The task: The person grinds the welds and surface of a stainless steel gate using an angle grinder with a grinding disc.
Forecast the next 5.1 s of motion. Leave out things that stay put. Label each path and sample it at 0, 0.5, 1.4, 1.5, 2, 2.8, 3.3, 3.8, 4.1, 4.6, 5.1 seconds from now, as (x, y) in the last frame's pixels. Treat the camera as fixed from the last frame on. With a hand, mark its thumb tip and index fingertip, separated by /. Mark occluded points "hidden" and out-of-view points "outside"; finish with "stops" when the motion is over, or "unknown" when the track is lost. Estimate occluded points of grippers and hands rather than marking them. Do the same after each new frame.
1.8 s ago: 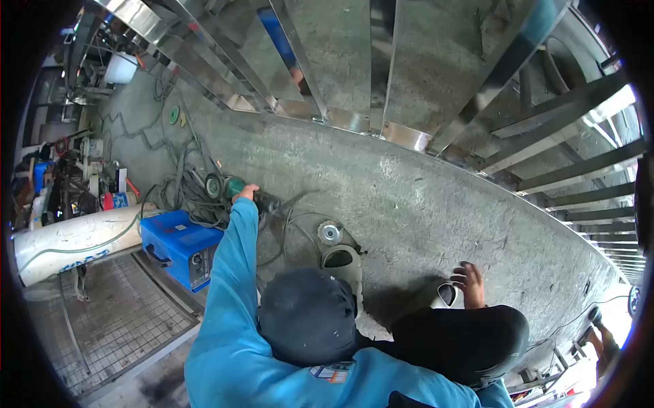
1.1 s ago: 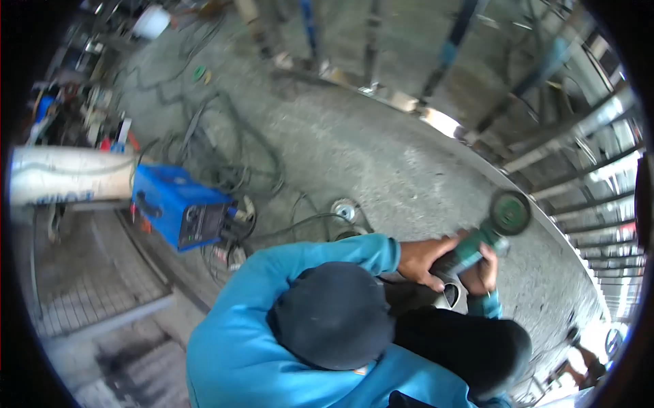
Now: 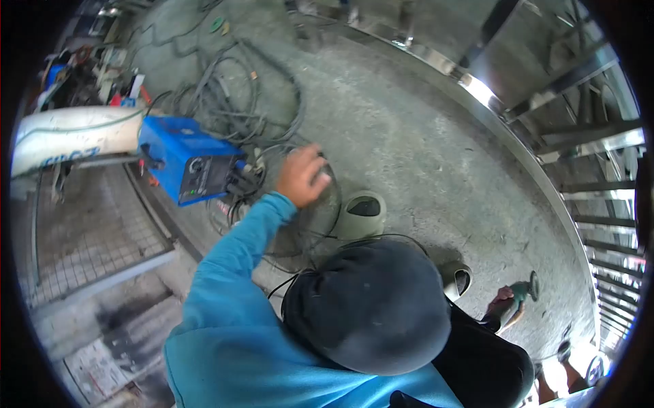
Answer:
green angle grinder: (516, 295) (501, 258) (523, 252) stops
silver grinding disc: (315, 171) (295, 154) stops
left hand: (326, 178)/(324, 163) (327, 257)/(334, 229) (304, 160)/(291, 163) (309, 140)/(298, 140) unknown
right hand: (527, 290)/(517, 265) (505, 273)/(489, 256) (511, 244)/(516, 250) (514, 244)/(521, 250) (556, 330)/(539, 330) unknown

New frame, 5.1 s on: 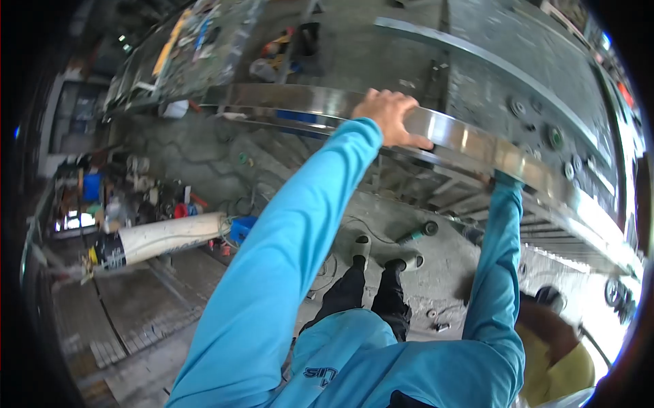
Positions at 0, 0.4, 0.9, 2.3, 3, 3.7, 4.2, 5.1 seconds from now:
green angle grinder: (417, 234) (417, 234) (417, 234) (417, 234) (423, 232) (419, 274) (418, 274) (425, 261)
green polishing compound block: hidden hidden (423, 262) (455, 257) (427, 247) (427, 247) (431, 244) (408, 231)
left hand: (428, 147)/(410, 105) (429, 149)/(410, 107) (388, 172)/(384, 141) (391, 244)/(392, 235) (412, 246)/(412, 236) (414, 260)/(420, 253) (422, 252)/(431, 251) (404, 263)/(415, 263)
right hand: (500, 150)/(504, 141) (477, 165)/(488, 153) (432, 257)/(438, 250) (462, 250)/(455, 255) (421, 247)/(420, 247) (425, 272)/(420, 269) (424, 272)/(419, 269) (430, 262)/(429, 258)

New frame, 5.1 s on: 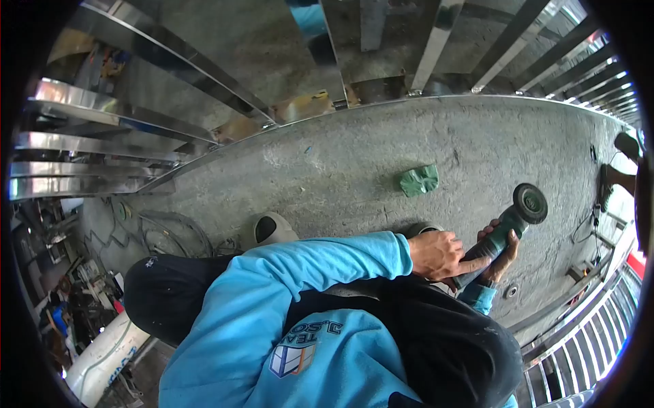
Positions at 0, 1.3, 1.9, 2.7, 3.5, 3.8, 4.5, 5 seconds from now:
green angle grinder: (501, 235) (491, 245) (484, 251) (485, 244) (464, 223) (463, 222) (489, 217) (499, 204)
green polishing compound block: (419, 181) (419, 181) (419, 181) (430, 173) (471, 163) (475, 177) (416, 154) (408, 151)
left hand: (457, 274)/(486, 259) (449, 267)/(473, 254) (443, 267)/(450, 261) (428, 200)/(437, 172) (480, 176)/(473, 155) (478, 191)/(480, 168) (444, 171)/(446, 148) (460, 254)/(452, 221)
right hand: (512, 231)/(500, 220) (497, 232)/(487, 227) (487, 240)/(485, 238) (493, 237)/(489, 231) (456, 216)/(486, 204) (450, 217)/(483, 205) (474, 216)/(491, 213) (490, 209)/(480, 202)

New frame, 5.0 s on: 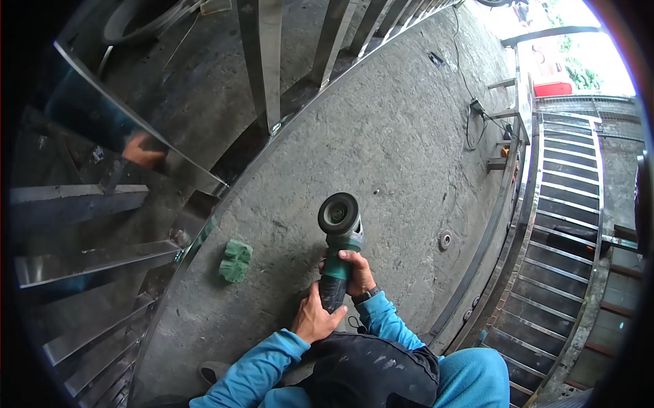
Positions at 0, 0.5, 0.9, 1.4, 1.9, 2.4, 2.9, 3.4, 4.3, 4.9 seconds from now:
green angle grinder: (338, 255) (312, 248) (307, 248) (327, 231) (327, 246) (334, 245) (339, 244) (341, 233) (340, 232) (334, 232)
left hand: (344, 308)/(319, 282) (301, 293)/(285, 264) (301, 283)/(285, 253) (333, 242)/(319, 205) (330, 249)/(316, 222) (331, 254)/(317, 218) (329, 254)/(320, 217) (336, 250)/(323, 220) (330, 245)/(324, 221) (329, 243)/(322, 219)
right hand: (340, 254)/(331, 246) (328, 264)/(335, 240) (337, 252)/(368, 222) (330, 241)/(332, 211) (325, 258)/(325, 238) (330, 245)/(348, 218) (335, 233)/(355, 212) (330, 227)/(354, 210) (328, 229)/(349, 214) (327, 232)/(351, 218)

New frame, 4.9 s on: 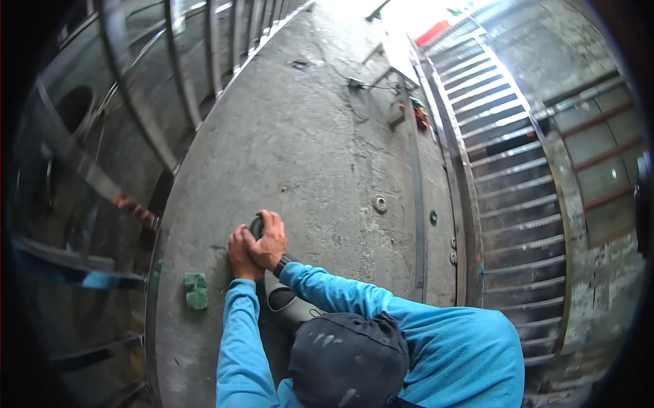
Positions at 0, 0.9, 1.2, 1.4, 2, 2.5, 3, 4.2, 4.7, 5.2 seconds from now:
green angle grinder: (255, 231) (249, 264) (239, 265) (236, 269) hidden hidden (234, 259) (216, 295) (212, 282) (221, 264)
left hand: (260, 243)/(244, 226) (252, 240)/(223, 222) (241, 238)/(219, 228) (241, 243)/(223, 237) (328, 203)/(304, 192) (327, 222)/(302, 216) (239, 293)/(228, 293) (239, 278)/(220, 280) (241, 294)/(210, 286) (241, 274)/(216, 262)
right hand: (245, 229)/(260, 212) (402, 331)/(411, 319) (403, 357)/(427, 348) (406, 337)/(423, 331) (412, 320)/(411, 321) (412, 321)/(412, 321) (413, 319)/(419, 321) (258, 242)/(250, 216) (223, 254)/(210, 221) (225, 249)/(216, 224)

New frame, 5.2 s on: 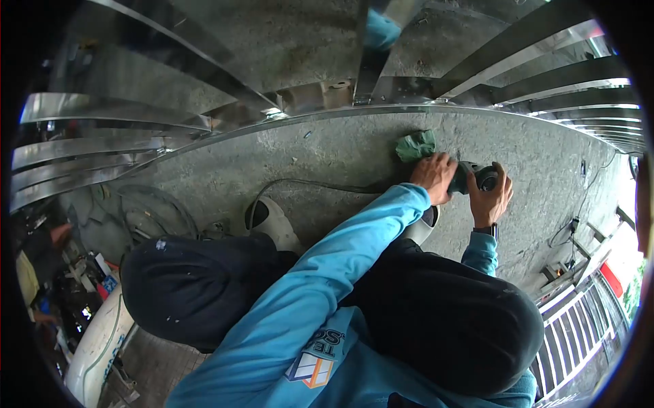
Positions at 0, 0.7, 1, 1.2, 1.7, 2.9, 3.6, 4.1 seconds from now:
green angle grinder: (462, 176) (473, 186) (474, 188) (473, 187) (478, 185) (464, 198) (489, 213) (476, 216)
left hand: (449, 194)/(452, 164) (454, 196)/(474, 170) (458, 196)/(477, 173) (457, 197)/(475, 171) (460, 195)/(475, 169) (456, 226)/(444, 201) (455, 258)/(466, 205) (443, 259)/(474, 233)
right hand: (473, 175)/(496, 163) (488, 196)/(496, 195) (490, 198)/(497, 195) (484, 195)/(500, 190) (490, 192)/(494, 188) (490, 204)/(464, 182) (494, 211)/(483, 203) (485, 210)/(470, 205)

